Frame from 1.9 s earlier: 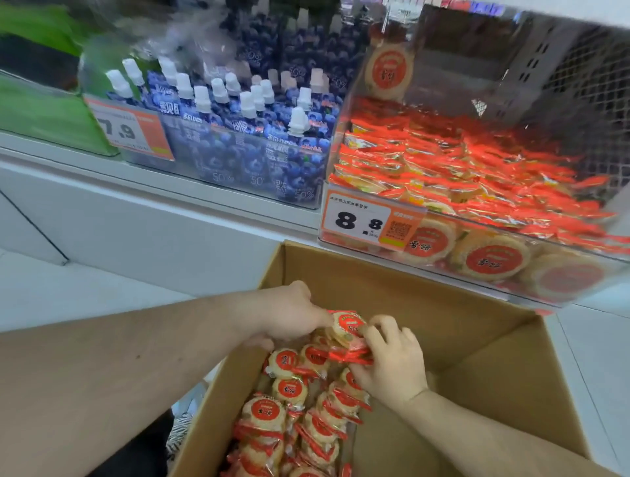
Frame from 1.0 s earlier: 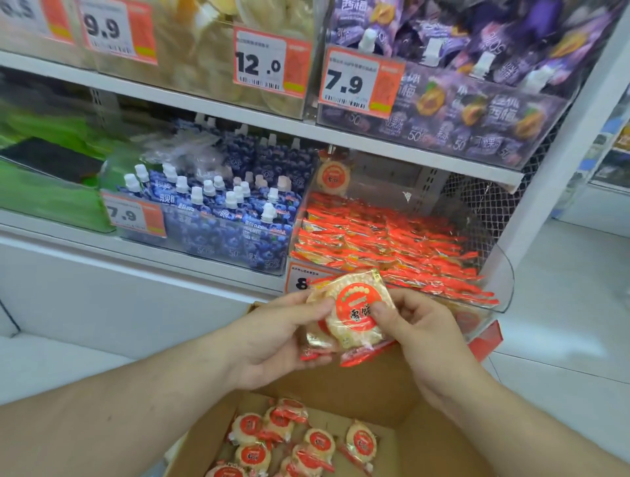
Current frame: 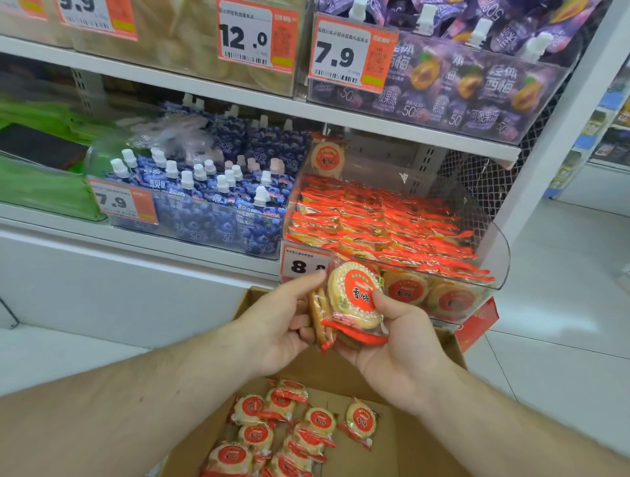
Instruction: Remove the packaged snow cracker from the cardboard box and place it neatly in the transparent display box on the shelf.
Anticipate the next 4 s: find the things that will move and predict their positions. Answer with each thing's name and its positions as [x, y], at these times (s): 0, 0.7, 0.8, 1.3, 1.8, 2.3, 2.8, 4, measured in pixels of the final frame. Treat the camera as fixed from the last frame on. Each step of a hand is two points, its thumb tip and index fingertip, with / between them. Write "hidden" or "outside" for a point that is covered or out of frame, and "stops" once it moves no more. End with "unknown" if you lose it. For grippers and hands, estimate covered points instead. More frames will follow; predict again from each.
bunch of red-wrapped snow crackers: [349, 302] [337, 309] [333, 308] [357, 221] [336, 160] [327, 167] stops
left hand: [327, 274]/[330, 295] [305, 251]/[340, 277] [324, 251]/[350, 275] [312, 248]/[311, 216] [290, 263]/[306, 241] [293, 266]/[306, 246] [297, 269]/[308, 243] [302, 385]/[315, 375]
right hand: [367, 292]/[338, 291] [354, 293]/[338, 287] [343, 295]/[334, 292] [365, 223]/[363, 220] [340, 154]/[347, 157] [343, 174]/[337, 177] [339, 179]/[332, 185] [331, 414]/[337, 435]

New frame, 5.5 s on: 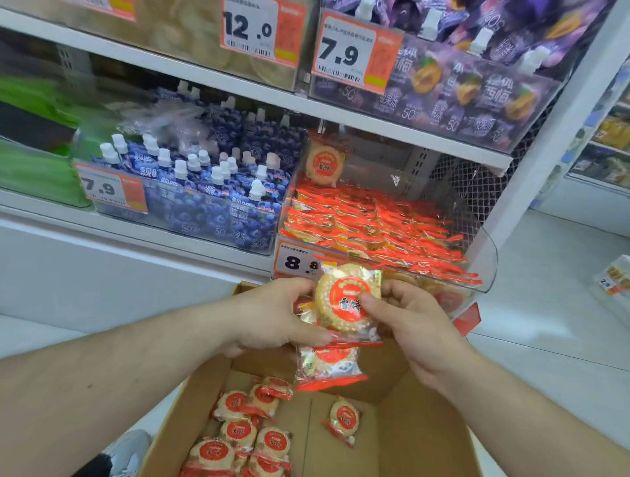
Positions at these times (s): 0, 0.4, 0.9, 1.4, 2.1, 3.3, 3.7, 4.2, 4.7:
bunch of red-wrapped snow crackers: [341, 317] [348, 317] [329, 318] [348, 174] [320, 173] [320, 182] [325, 166] stops
left hand: [330, 343]/[337, 306] [312, 353]/[332, 297] [325, 330]/[337, 275] [294, 257]/[318, 236] [296, 252]/[318, 234] [286, 273]/[309, 243] [286, 270]/[310, 238] [286, 272]/[310, 236] [286, 274]/[310, 242]
right hand: [357, 298]/[357, 295] [372, 302]/[367, 304] [338, 318]/[336, 299] [351, 181]/[361, 173] [331, 182]/[326, 189] [310, 208]/[321, 175] [334, 147]/[351, 156] [327, 158]/[342, 173] [322, 177]/[338, 179]

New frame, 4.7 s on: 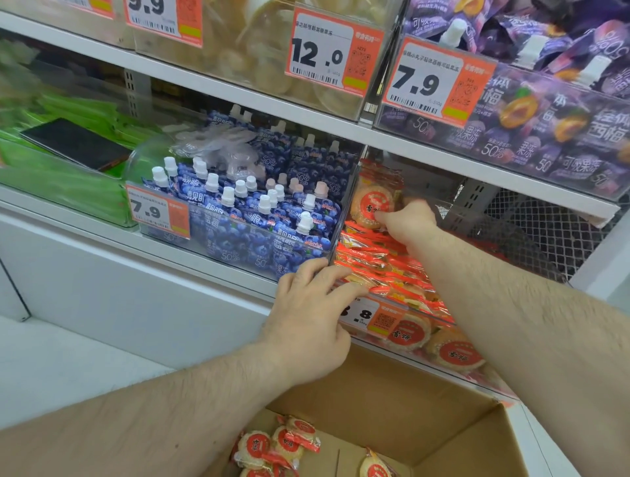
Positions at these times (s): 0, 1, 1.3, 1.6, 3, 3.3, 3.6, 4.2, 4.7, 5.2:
bunch of red-wrapped snow crackers: [374, 467] [373, 476] [374, 471] [330, 434] [302, 383] [294, 405] [291, 412] [291, 413] [287, 423] [296, 419]
red-wrapped snow cracker packs: hidden hidden hidden hidden hidden [344, 460] [346, 455] [348, 443] outside [366, 436]
left hand: [337, 326]/[365, 289] [323, 447]/[334, 437] [294, 440]/[304, 426] [295, 437]/[305, 425] [322, 391]/[323, 386] [302, 414]/[306, 386] [290, 425]/[299, 411] [282, 415]/[316, 389] [278, 420]/[308, 409] [286, 410]/[325, 409]
right hand: [375, 211]/[391, 213] outside/[373, 455] outside/[366, 454] [323, 447]/[331, 435] [312, 434]/[303, 374] [353, 473]/[354, 445] outside/[333, 447] [359, 447]/[344, 445] outside [380, 430]/[359, 424]

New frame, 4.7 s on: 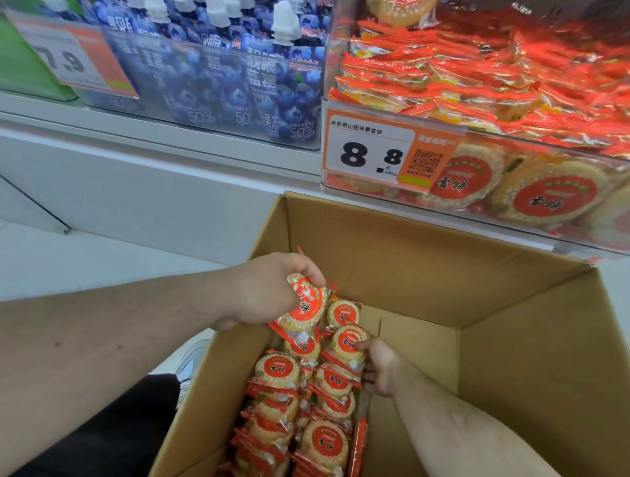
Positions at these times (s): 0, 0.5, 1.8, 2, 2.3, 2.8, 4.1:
bunch of red-wrapped snow crackers: [303, 303] [310, 294] [437, 238] [424, 238] [437, 233] [460, 234] outside
red-wrapped snow cracker packs: [349, 345] [401, 309] hidden hidden hidden hidden hidden
left hand: [296, 300]/[328, 287] [297, 291]/[344, 286] [497, 247]/[430, 156] [471, 222]/[407, 133] [510, 238]/[448, 59] [582, 311]/[545, 16] [374, 173]/[370, 83]
right hand: [354, 350]/[347, 357] [419, 303]/[392, 297] [454, 250]/[410, 203] [475, 212]/[384, 199] [477, 202]/[397, 185] [482, 270]/[422, 216] outside

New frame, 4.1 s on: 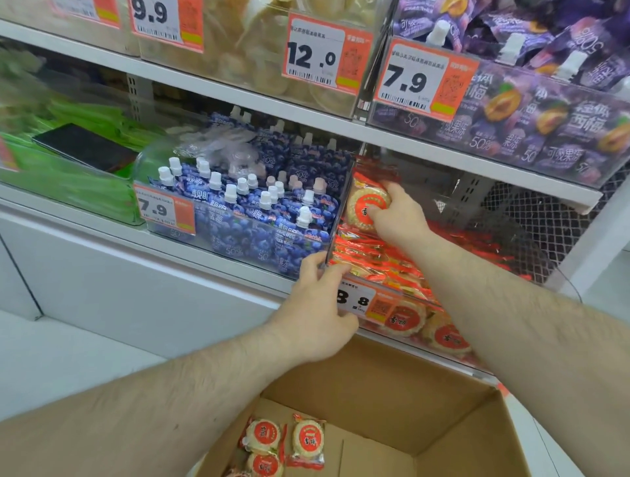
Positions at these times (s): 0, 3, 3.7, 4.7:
bunch of red-wrapped snow crackers: hidden [289, 456] [320, 378] [332, 451]
red-wrapped snow cracker pack: hidden outside [402, 381] hidden
left hand: [353, 312]/[353, 261] [309, 452]/[318, 417] [315, 371]/[318, 323] [346, 440]/[328, 406]
right hand: [370, 203]/[382, 177] outside [432, 411]/[453, 423] outside

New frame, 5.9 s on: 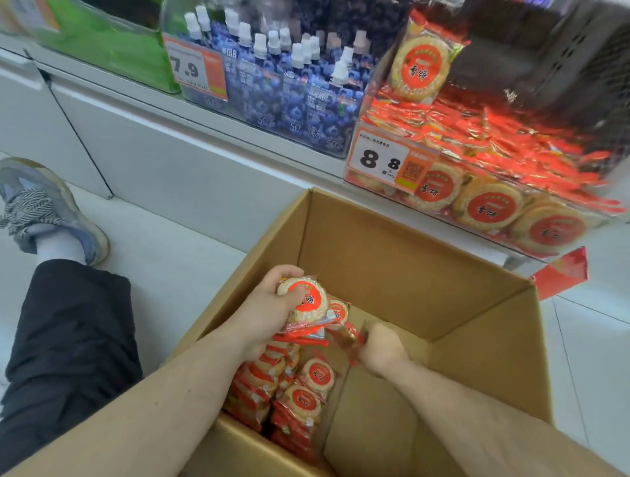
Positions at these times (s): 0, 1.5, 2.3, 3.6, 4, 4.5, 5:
bunch of red-wrapped snow crackers: [304, 305] [459, 203] [410, 76] [405, 106] stops
red-wrapped snow cracker pack: hidden hidden hidden [311, 387] [326, 382] [303, 326] [306, 325]
red-wrapped snow cracker pack: hidden hidden hidden hidden hidden [310, 393] [316, 426]
left hand: [307, 287]/[311, 273] [467, 214]/[443, 104] [366, 90]/[378, 78] [324, 299]/[329, 299] [322, 304]/[326, 298] [307, 337]/[319, 301] [308, 332]/[321, 298]
right hand: [355, 347]/[361, 347] [461, 193]/[427, 192] [419, 69]/[446, 78] [301, 374]/[318, 369] [321, 382]/[325, 376] [322, 344]/[321, 362] [319, 433]/[322, 429]

